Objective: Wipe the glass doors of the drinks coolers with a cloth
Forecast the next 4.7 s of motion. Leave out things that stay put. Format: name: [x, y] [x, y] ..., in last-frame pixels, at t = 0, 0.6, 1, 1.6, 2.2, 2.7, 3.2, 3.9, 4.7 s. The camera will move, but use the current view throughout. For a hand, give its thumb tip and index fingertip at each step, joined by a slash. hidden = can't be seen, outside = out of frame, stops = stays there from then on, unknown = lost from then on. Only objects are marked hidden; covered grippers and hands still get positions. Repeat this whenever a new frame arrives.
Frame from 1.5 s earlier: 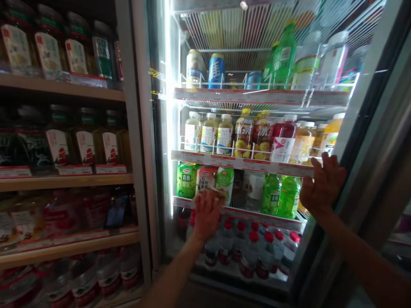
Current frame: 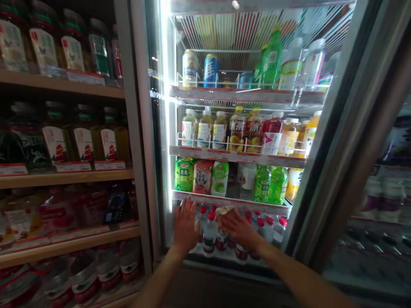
crumpled beige patterned cloth: [223, 215] [261, 190] [285, 213] [267, 194] [257, 169] [248, 167] [243, 172] [301, 148] [244, 151]
left hand: [194, 217]/[195, 201] [222, 212]/[224, 196] [231, 221]/[236, 204] [228, 218]/[232, 201] [216, 210]/[217, 194] [211, 203]/[211, 185] [212, 198]/[212, 180] [220, 194]/[221, 177] [203, 198]/[204, 181]
right hand: [226, 221]/[218, 215] [261, 204]/[252, 195] [281, 222]/[271, 209] [266, 207]/[258, 198] [255, 183]/[249, 173] [249, 175]/[242, 166] [245, 181]/[237, 174] [289, 165]/[287, 152] [239, 172]/[232, 164]

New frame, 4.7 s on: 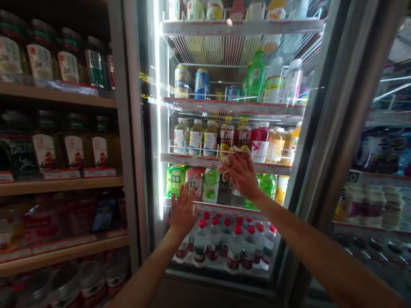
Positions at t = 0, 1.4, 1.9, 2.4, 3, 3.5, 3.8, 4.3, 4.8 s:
crumpled beige patterned cloth: [231, 160] [164, 167] [188, 191] [237, 204] [258, 199] [282, 199] [249, 224] [221, 207] [198, 199]
left hand: [193, 206]/[194, 189] [144, 209]/[144, 192] [162, 202]/[158, 186] [204, 209]/[205, 193] [214, 221]/[220, 205] [222, 232]/[228, 214] [215, 235]/[221, 218] [194, 232]/[199, 215] [177, 229]/[180, 212]
right hand: [227, 181]/[220, 172] [160, 183]/[153, 177] [187, 205]/[182, 199] [239, 216]/[230, 210] [256, 214]/[248, 205] [275, 216]/[266, 204] [249, 234]/[240, 227] [221, 223]/[212, 216] [199, 216]/[193, 208]

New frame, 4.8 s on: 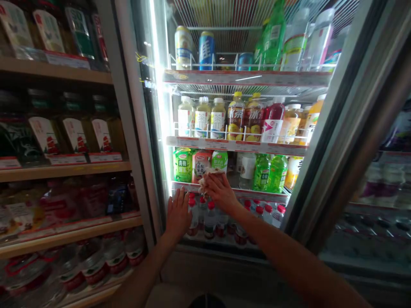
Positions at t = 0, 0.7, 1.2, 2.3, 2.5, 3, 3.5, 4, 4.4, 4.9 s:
crumpled beige patterned cloth: [207, 181] [195, 189] [183, 165] [180, 197] [198, 183] [233, 181] [258, 193] [262, 199] [259, 204] [297, 170]
left hand: [188, 209]/[190, 194] [176, 206]/[178, 192] [166, 203]/[163, 187] [164, 203]/[162, 185] [169, 204]/[169, 187] [200, 205]/[202, 188] [213, 206]/[216, 189] [238, 203]/[231, 187] [266, 209]/[260, 207] [236, 196]/[237, 183]
right hand: [209, 197]/[202, 190] [195, 202]/[189, 197] [182, 182]/[176, 177] [181, 203]/[175, 200] [200, 201]/[194, 197] [232, 196]/[225, 188] [257, 202]/[250, 194] [263, 195]/[258, 182] [263, 216]/[260, 201] [287, 184]/[290, 169]

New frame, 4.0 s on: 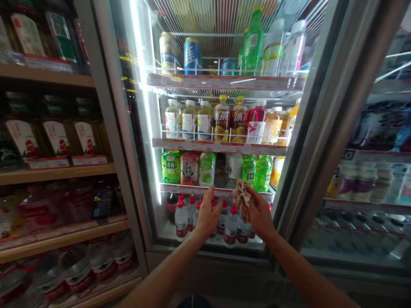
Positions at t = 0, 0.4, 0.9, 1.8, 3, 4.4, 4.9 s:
crumpled beige patterned cloth: [242, 198] [240, 202] [274, 169] [245, 172] [234, 169] [276, 178] [255, 187]
left hand: [221, 202]/[215, 187] [245, 207]/[241, 206] [219, 196]/[220, 183] [198, 202]/[201, 184] [195, 203]/[196, 185] [218, 203]/[223, 188] [218, 204]/[224, 188]
right hand: [242, 194]/[239, 181] [244, 214]/[240, 199] [267, 183]/[267, 169] [241, 186]/[235, 173] [232, 184]/[226, 171] [273, 191]/[269, 177] [256, 194]/[246, 183]

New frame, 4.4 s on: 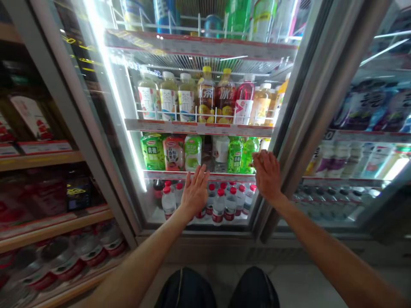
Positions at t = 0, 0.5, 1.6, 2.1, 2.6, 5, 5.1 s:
crumpled beige patterned cloth: [260, 160] [240, 169] [191, 162] [197, 162] [185, 171] [169, 130] [196, 139]
left hand: [203, 187]/[208, 172] [203, 188]/[209, 172] [194, 166]/[192, 154] [198, 169]/[201, 160] [189, 176]/[192, 165] [175, 137]/[165, 118] [194, 143]/[194, 127]
right hand: [257, 172]/[253, 159] [241, 176]/[231, 166] [230, 149]/[222, 138] [232, 149]/[224, 140] [233, 150]/[223, 141] [250, 148]/[251, 132] [250, 148]/[250, 132]

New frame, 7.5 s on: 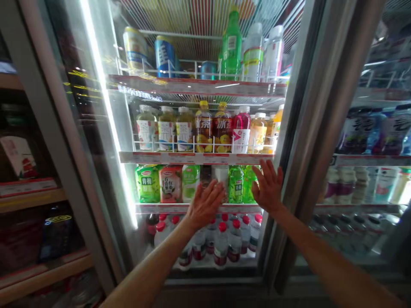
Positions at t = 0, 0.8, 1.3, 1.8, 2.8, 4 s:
crumpled beige patterned cloth: [215, 195] [165, 186] [164, 182] [163, 166] [274, 167] [216, 214]
left hand: [212, 197]/[219, 185] [175, 189]/[164, 174] [172, 184]/[159, 169] [174, 171]/[161, 154] [186, 181]/[174, 164] [184, 211]/[181, 195]
right hand: [253, 181]/[253, 167] [253, 181]/[254, 167] [254, 181]/[253, 166] [254, 181]/[252, 166] [262, 178]/[263, 164] [217, 228]/[208, 215]

